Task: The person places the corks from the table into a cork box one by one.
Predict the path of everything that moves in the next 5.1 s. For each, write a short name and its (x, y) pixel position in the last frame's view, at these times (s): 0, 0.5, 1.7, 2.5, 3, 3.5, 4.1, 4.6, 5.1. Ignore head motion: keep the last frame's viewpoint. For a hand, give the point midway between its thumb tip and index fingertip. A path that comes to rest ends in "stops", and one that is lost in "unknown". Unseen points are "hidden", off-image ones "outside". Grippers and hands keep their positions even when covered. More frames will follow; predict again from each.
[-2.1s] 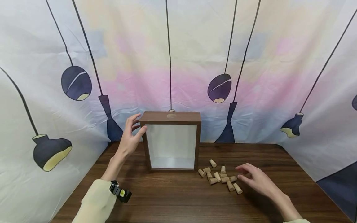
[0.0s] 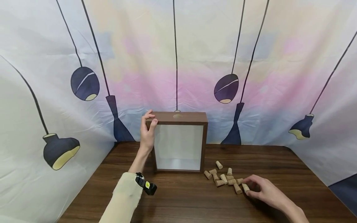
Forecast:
light tan cork: (246, 188) (240, 169) (214, 126) (184, 111) (172, 112) (175, 137) (179, 166) stops
right hand: (239, 188) (235, 170) (208, 128) (178, 112) (165, 113) (169, 115) (179, 114) (194, 115) (212, 123)

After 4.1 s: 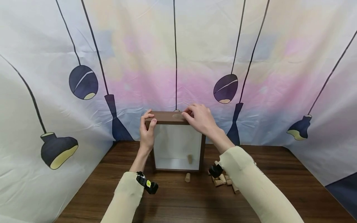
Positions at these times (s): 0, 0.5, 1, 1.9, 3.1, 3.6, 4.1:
right hand: (178, 114) (193, 115) (211, 123) (228, 153) (232, 184) (231, 189) (231, 189)

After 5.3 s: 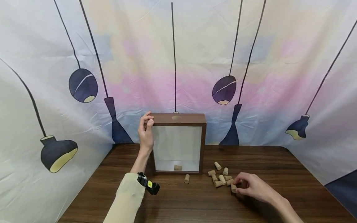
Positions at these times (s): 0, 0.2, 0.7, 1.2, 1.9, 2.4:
tan cork: (234, 188) (234, 177) (228, 154) (219, 139) (201, 120) (187, 111)
right hand: (230, 188) (231, 179) (227, 156) (217, 141) (198, 122) (184, 111)

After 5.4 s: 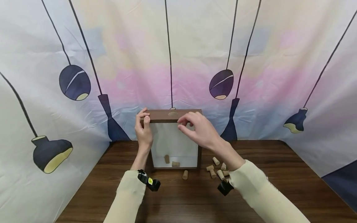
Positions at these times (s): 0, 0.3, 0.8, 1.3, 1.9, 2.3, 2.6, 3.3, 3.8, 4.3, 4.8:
tan cork: (185, 175) (185, 175) (185, 175) (185, 175) (185, 175) (186, 176) (186, 177) (183, 167) (180, 157) (180, 141) (177, 125)
right hand: (174, 126) (176, 139) (177, 156) (179, 166) (180, 175) (181, 177) (181, 178) (179, 167) (176, 158) (177, 142) (173, 126)

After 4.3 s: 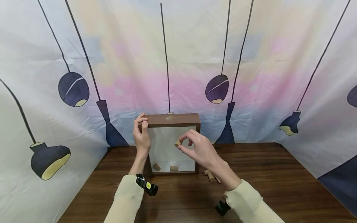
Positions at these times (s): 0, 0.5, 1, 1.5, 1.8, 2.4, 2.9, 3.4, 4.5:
tan cork: (177, 144) (173, 128) (170, 118) (170, 118) (158, 162) stops
right hand: (174, 145) (170, 129) (166, 120) (167, 118) (168, 117) (188, 126) (199, 143) (207, 160) (215, 182)

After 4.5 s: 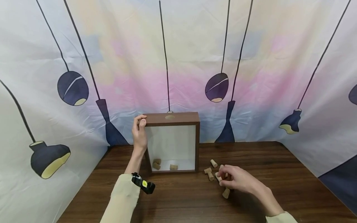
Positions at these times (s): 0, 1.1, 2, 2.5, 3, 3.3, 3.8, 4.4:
tan cork: (226, 193) (226, 193) (223, 190) (219, 182) (215, 168) (208, 152) (196, 131) (181, 114)
right hand: (215, 181) (220, 196) (218, 193) (213, 184) (211, 167) (206, 154) (193, 133) (177, 114)

